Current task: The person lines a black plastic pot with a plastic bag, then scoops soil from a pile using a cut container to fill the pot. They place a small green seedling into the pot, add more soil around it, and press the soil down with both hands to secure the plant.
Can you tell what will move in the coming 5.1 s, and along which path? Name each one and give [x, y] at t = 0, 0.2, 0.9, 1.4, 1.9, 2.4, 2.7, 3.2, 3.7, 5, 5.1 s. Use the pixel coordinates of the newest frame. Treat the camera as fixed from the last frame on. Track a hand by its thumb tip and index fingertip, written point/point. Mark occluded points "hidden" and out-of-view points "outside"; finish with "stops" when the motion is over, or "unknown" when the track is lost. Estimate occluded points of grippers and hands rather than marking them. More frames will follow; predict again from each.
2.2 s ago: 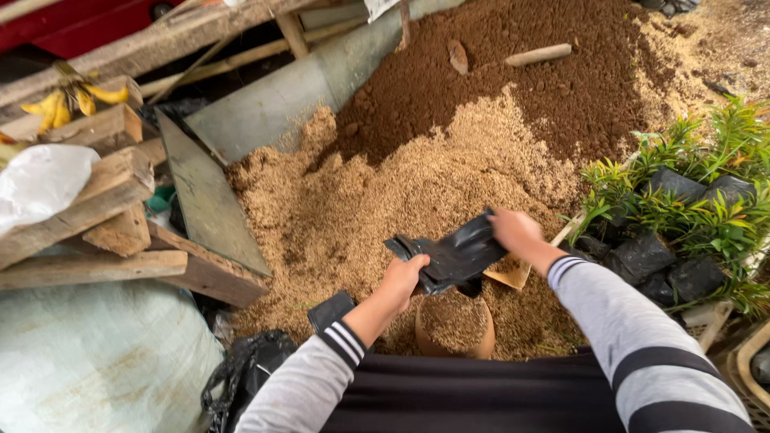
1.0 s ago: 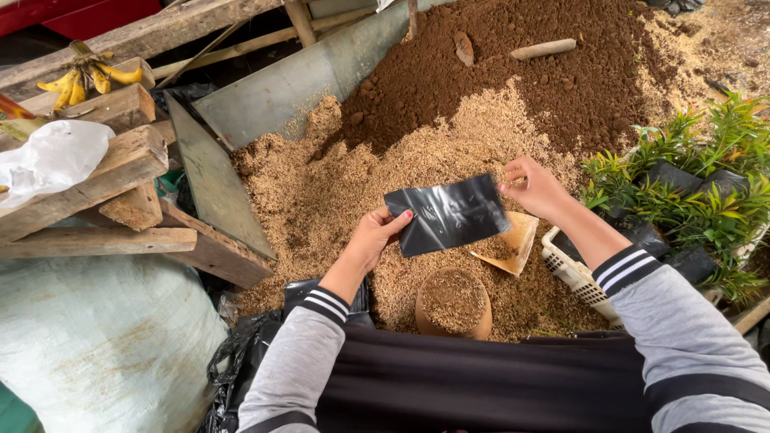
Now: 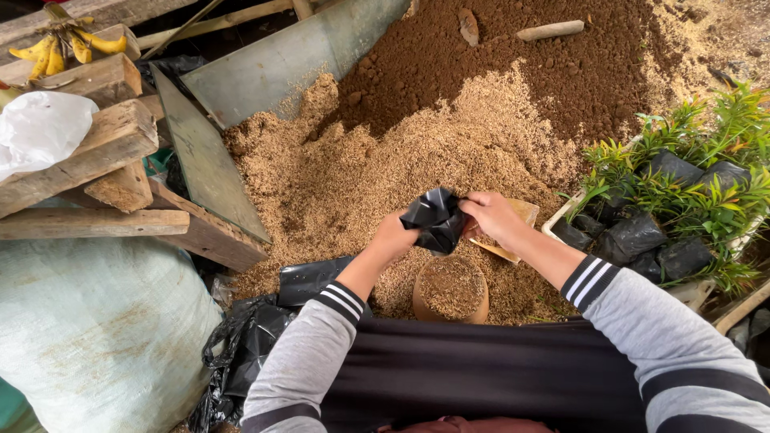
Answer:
black plastic planting bag: [436, 220] [435, 223] [451, 216] [438, 210] [469, 186] [480, 168] [482, 172] [483, 183] [475, 193] [479, 189] [470, 199]
left hand: [434, 224]/[431, 220] [433, 227]/[430, 222] [430, 233]/[414, 230] [414, 209]/[409, 207] [433, 232]/[424, 236] [440, 214]/[436, 203] [437, 218]/[431, 212] [445, 227]/[443, 206] [428, 230]/[425, 222] [434, 168]/[420, 181] [430, 170]/[424, 180]
right hand: [459, 206]/[453, 209] [447, 230]/[445, 212] [479, 199]/[478, 193] [447, 228]/[440, 223] [459, 163]/[448, 165] [448, 163]/[436, 161] [455, 173]/[443, 173] [458, 172]/[445, 169] [470, 171]/[459, 169] [453, 193]/[442, 187] [450, 203]/[440, 198]

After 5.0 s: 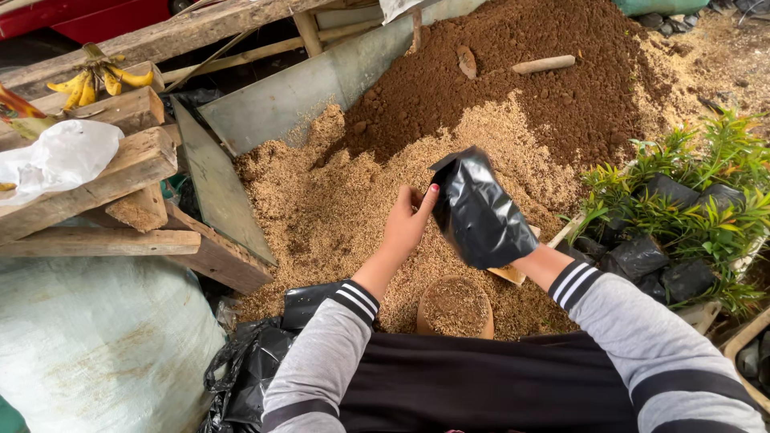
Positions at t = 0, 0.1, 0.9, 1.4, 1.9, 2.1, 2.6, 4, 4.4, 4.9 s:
black plastic planting bag: [480, 210] [472, 221] [445, 229] [442, 270] [437, 274] [453, 251] [459, 180] [456, 198] [456, 171] [458, 162]
left hand: [437, 191]/[423, 203] [433, 192]/[427, 203] [425, 217]/[417, 218] [421, 223]/[407, 236] [415, 228]/[402, 239] [398, 223]/[397, 228] [438, 232]/[426, 225] [415, 230]/[403, 234] [420, 216]/[411, 224] [408, 231]/[405, 230]
right hand: [455, 215]/[445, 209] [452, 225]/[442, 220] [461, 207]/[468, 203] [455, 214]/[467, 226] [451, 224]/[450, 226] [472, 204]/[476, 217] [484, 199]/[472, 219] [479, 166]/[493, 161] [438, 224]/[447, 235] [467, 223]/[472, 230]

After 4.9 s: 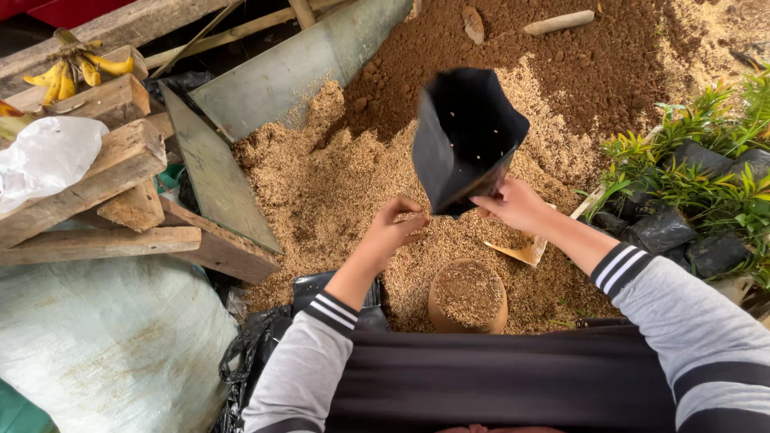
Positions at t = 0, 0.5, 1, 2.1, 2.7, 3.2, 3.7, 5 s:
black plastic planting bag: [467, 138] [484, 262] [482, 283] [490, 290] [482, 281] [482, 284] stops
left hand: [416, 216]/[413, 214] [467, 253]/[447, 209] [445, 267]/[443, 234] [457, 272]/[479, 267] [446, 279]/[470, 264] [442, 293]/[462, 260] [443, 279]/[453, 265] [423, 282]/[428, 260]
right hand: [478, 204]/[483, 211] [498, 253]/[493, 247] [494, 239]/[491, 247] [473, 303]/[467, 284] [477, 305]/[470, 287] [472, 310]/[465, 293] [472, 310]/[465, 295] [471, 278]/[469, 282]

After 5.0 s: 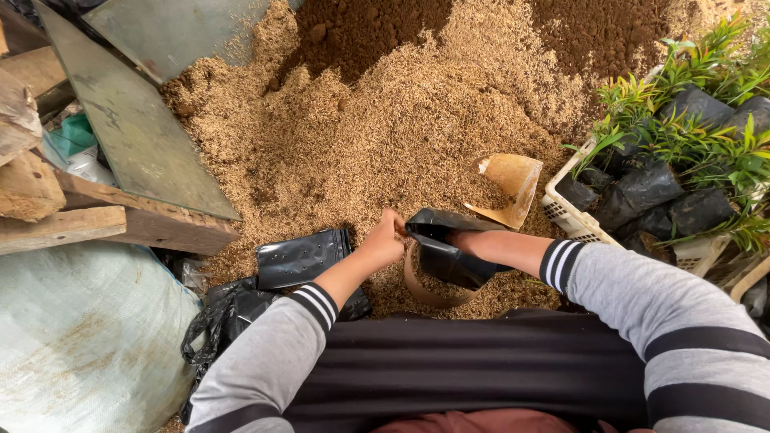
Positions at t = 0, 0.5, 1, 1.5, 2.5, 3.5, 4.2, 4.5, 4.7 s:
left hand: [398, 248]/[403, 223] [430, 282]/[429, 270] [420, 275]/[421, 263] [412, 290]/[413, 266] [408, 243]/[403, 225] [415, 239]/[422, 234] [412, 246]/[421, 204] [409, 247]/[416, 215] [411, 252]/[419, 221]
right hand: [447, 238]/[445, 240] [446, 251]/[438, 233] [433, 245]/[429, 228] [457, 267]/[436, 242] [456, 270]/[444, 262] [469, 269]/[453, 258] [452, 264]/[438, 250] [449, 267]/[432, 252] [451, 257]/[427, 247]

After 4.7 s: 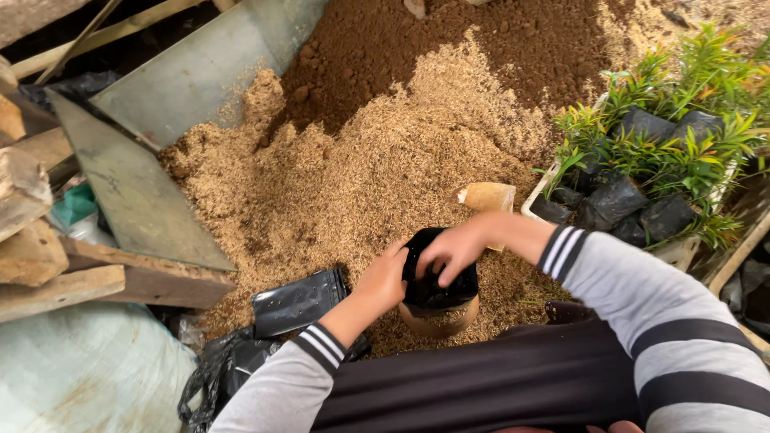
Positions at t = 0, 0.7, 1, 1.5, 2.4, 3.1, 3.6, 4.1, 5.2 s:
black plastic planting bag: [440, 272] [429, 257] [426, 254] [426, 254] [426, 254] [426, 254] [435, 274] [423, 273] [437, 297]
tan cut-container scoop: [488, 206] [474, 202] [472, 187] [443, 146] [455, 199] [479, 200] [495, 176] [508, 181] [447, 234]
left hand: [404, 284]/[409, 253] [403, 250]/[387, 247] [387, 251]/[389, 256] [397, 231]/[383, 218] [405, 225]/[386, 216] [422, 191]/[431, 200] [407, 254]/[405, 248] [384, 269]/[385, 236] [417, 283]/[394, 220]
right hand: [443, 284]/[419, 278] [482, 218]/[490, 217] [483, 191]/[508, 178] [456, 177]/[456, 126] [464, 215]/[476, 180] [484, 191]/[476, 200] [512, 165]/[502, 172] [527, 159]/[512, 164] [450, 215]/[469, 202]

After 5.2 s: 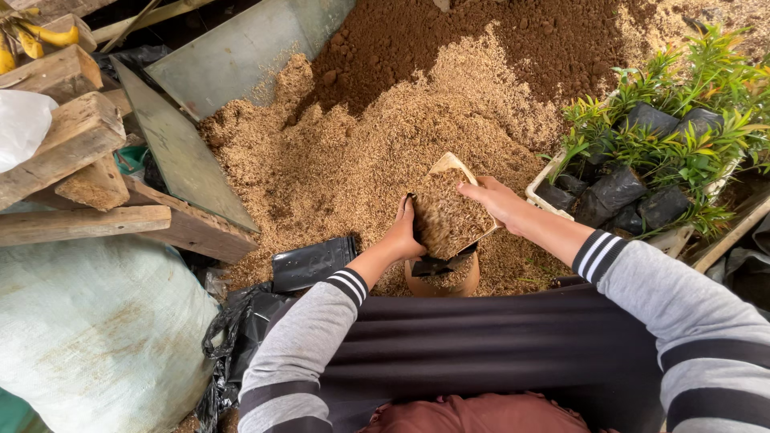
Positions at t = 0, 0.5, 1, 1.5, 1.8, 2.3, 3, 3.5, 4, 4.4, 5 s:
black plastic planting bag: [438, 250] [433, 234] [437, 232] [436, 229] [433, 231] [436, 232] [435, 237] [432, 233] [440, 244] [440, 237] [436, 238]
tan cut-container scoop: [454, 206] [459, 195] [482, 163] [482, 173] stops
left hand: [423, 253]/[406, 195] [417, 259]/[406, 200] [407, 233]/[413, 219] [416, 248]/[418, 231] [403, 230]/[414, 217] [408, 242]/[415, 217] [402, 238]/[410, 217] [401, 232]/[410, 219] [411, 237]/[420, 225] [411, 238]/[422, 217] [402, 237]/[410, 220]
right hand: [457, 189]/[477, 182] [462, 197]/[473, 156] [484, 176]/[501, 174] [464, 219]/[474, 196] [472, 254]/[454, 244] [449, 240]/[443, 246] [433, 237]/[431, 228] [466, 255]/[465, 256] [488, 262]/[489, 264] [478, 247]/[480, 248] [459, 263]/[441, 263]

